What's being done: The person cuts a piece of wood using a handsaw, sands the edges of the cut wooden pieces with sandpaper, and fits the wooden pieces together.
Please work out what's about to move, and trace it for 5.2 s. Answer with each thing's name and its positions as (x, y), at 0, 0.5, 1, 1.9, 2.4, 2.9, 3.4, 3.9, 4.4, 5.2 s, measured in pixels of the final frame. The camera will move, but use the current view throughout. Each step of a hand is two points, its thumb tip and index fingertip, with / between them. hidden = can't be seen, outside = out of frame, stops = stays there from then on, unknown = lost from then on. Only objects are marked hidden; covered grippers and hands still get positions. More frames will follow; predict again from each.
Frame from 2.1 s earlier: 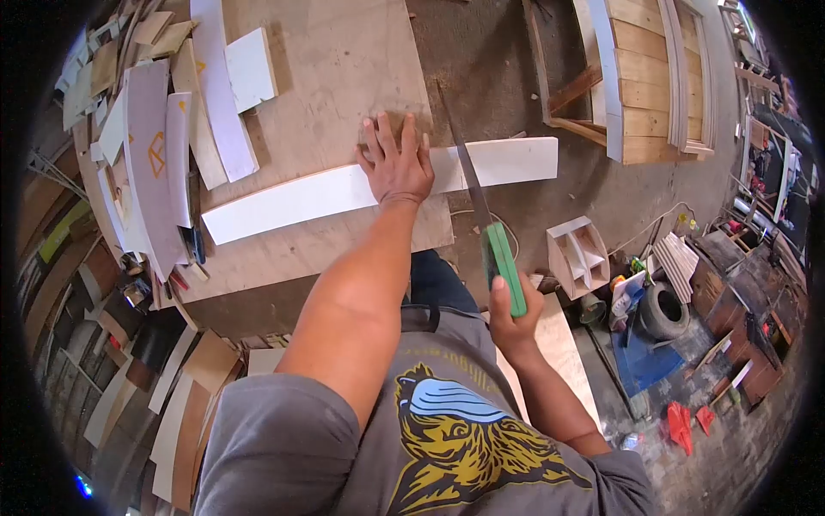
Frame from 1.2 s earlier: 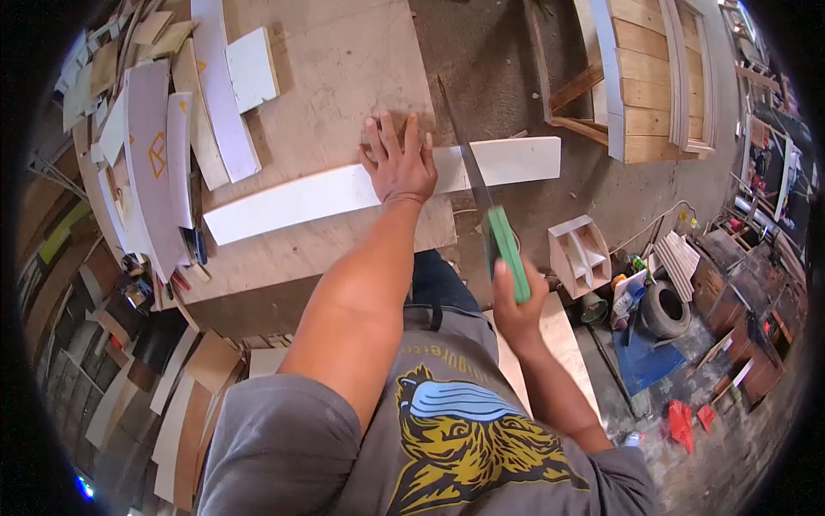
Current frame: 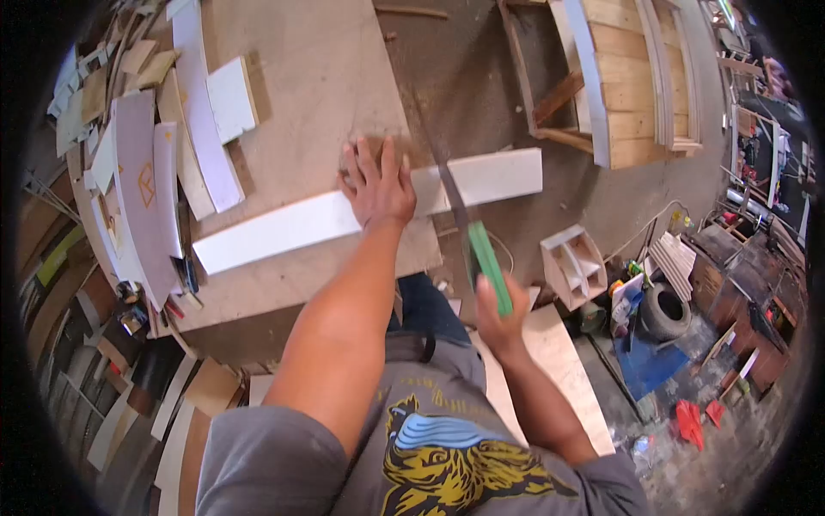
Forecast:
handsaw with green handle: (464, 222) (449, 181) (467, 232) (456, 196) (449, 181) (460, 213) (445, 169) (463, 212) (443, 170) (452, 171)
left hand: (403, 164)/(388, 139) (405, 167)/(389, 141) (404, 165)/(389, 139) (405, 168)/(390, 143) (405, 166)/(389, 140) (406, 162)/(390, 136) (406, 164)/(390, 138) (407, 174)/(393, 145) (404, 160)/(390, 140) (389, 128)/(358, 106)
right hand: (474, 290)/(479, 298) (460, 238)/(459, 243) (478, 288)/(478, 303) (467, 248)/(465, 259) (465, 225)/(460, 233) (475, 267)/(471, 280) (451, 209)/(447, 219) (478, 267)/(475, 282) (449, 210)/(454, 227) (465, 226)/(470, 241)

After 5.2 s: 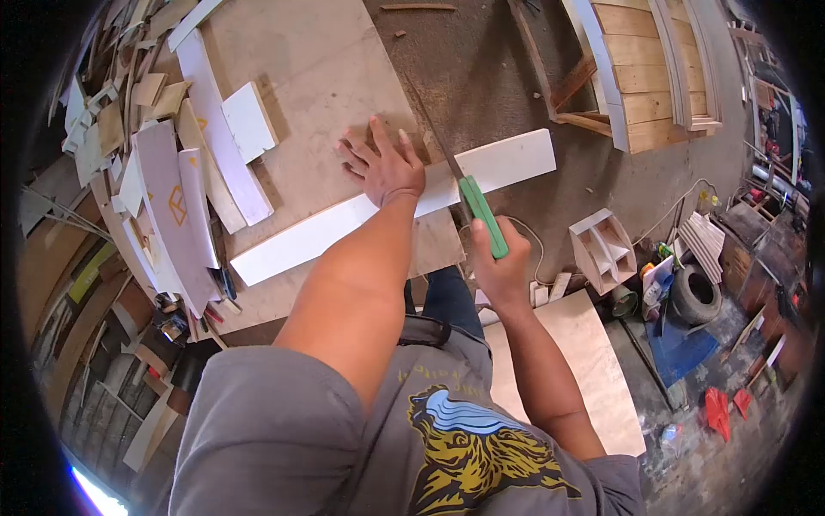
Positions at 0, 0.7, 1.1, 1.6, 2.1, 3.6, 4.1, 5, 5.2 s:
handsaw with green handle: (462, 178) (464, 190) (470, 209) (457, 176) (464, 196) (438, 162) (444, 169) (460, 217) (458, 199)
long white plank: (375, 209) (375, 209) (375, 211) (372, 211) (369, 211) (358, 203) stops
right hand: (477, 230)/(483, 243) (477, 241)/(484, 253) (486, 266)/(488, 269) (475, 217)/(474, 223) (485, 235)/(484, 246) (442, 189)/(454, 210) (458, 215)/(462, 229) (475, 271)/(476, 275) (474, 254)/(475, 259)

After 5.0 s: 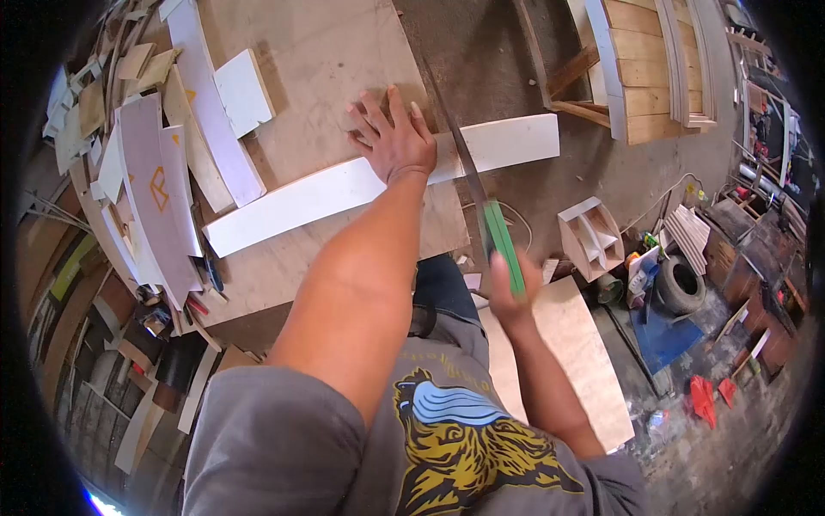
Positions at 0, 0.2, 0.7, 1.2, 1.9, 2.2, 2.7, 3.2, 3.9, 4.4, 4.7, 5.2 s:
handsaw with green handle: (480, 197) (476, 178) (472, 166) (479, 193) (479, 184) (475, 172) (458, 125) (481, 197) (470, 165) (474, 183) (472, 174) (469, 169)
right hand: (496, 255)/(494, 259) (494, 237)/(492, 241) (486, 214)/(483, 216) (494, 247)/(492, 253) (498, 221)/(495, 235) (495, 222)/(492, 234) (476, 173)/(472, 173) (493, 241)/(489, 244) (484, 218)/(483, 229) (486, 235)/(488, 246) (485, 230)/(487, 242) (475, 224)/(479, 235)

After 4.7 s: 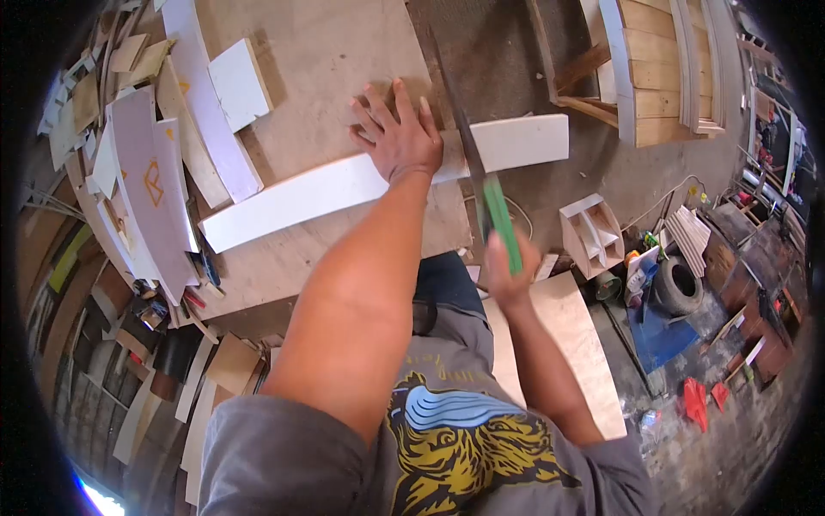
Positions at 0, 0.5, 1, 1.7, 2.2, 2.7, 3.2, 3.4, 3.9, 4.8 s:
handsaw with green handle: (480, 177) (477, 172) (492, 198) (488, 200) (472, 139) (487, 187) (470, 132) (483, 186) (474, 148) (476, 156)
right hand: (491, 237)/(492, 248) (482, 232)/(485, 242) (510, 257)/(508, 275) (509, 260)/(498, 251) (490, 196)/(492, 215) (509, 244)/(501, 255) (486, 166)/(486, 188) (505, 240)/(503, 260) (492, 200)/(488, 210) (488, 213)/(486, 220)

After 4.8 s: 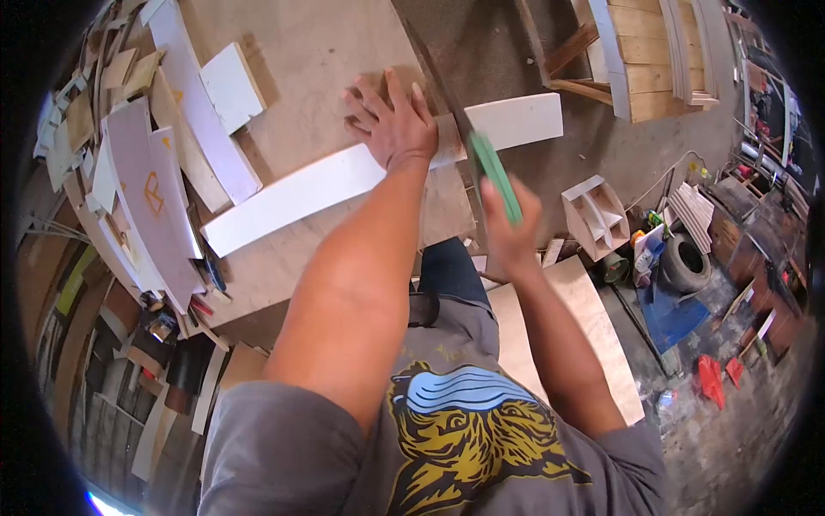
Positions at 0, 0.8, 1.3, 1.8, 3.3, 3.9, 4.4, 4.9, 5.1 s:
handsaw with green handle: (470, 137) (483, 175) (473, 144) (479, 132) (297, 46) stops
long white plank: hidden (364, 169) (361, 169) (336, 176) (337, 188) (312, 202) stops
short white wood piece: hidden hidden hidden (417, 133) (417, 133) (417, 133) (414, 127) (405, 143) (406, 147)
right hand: (487, 191)/(486, 199) (500, 222)/(495, 229) (488, 197)/(485, 203) (492, 184)/(494, 202) (499, 128)/(499, 117) (452, 132)/(458, 117) (424, 127)/(428, 117) (420, 124)/(420, 114) (420, 122)/(421, 120)

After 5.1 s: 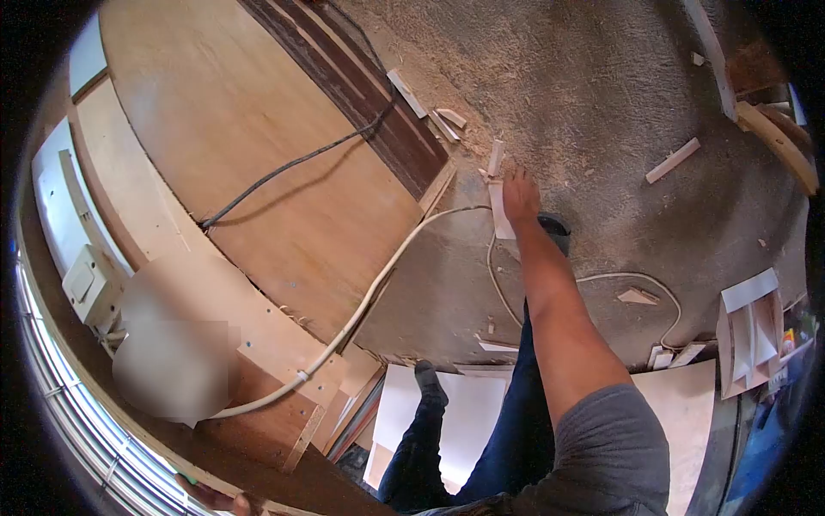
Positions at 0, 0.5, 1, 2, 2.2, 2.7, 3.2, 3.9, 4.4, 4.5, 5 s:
short white wood piece: (503, 209) (522, 214) (391, 453) (181, 409) (189, 411) (236, 442) (270, 428) (271, 397) (253, 413) (253, 415) (250, 447)
small folded sandpaper: hidden hidden hidden (253, 402) (253, 402) (253, 402) (253, 402) (248, 391) (250, 380) (254, 384) (219, 466)
left hand: outside/(220, 470) outside/(242, 477) outside/(200, 508) (174, 463)/(164, 448) (181, 461)/(171, 447) (216, 479)/(213, 466) (248, 462)/(249, 456) (247, 423)/(249, 416) (229, 438)/(230, 430) (227, 439)/(228, 432) (222, 472)/(218, 462)
right hand: (510, 185)/(512, 179) (550, 244)/(551, 245) outside (212, 476)/(189, 465) (213, 475)/(191, 465) (235, 482)/(215, 470) (255, 471)/(243, 455) (251, 417)/(239, 403) (248, 404)/(244, 398) (249, 405)/(246, 400) (218, 490)/(217, 486)

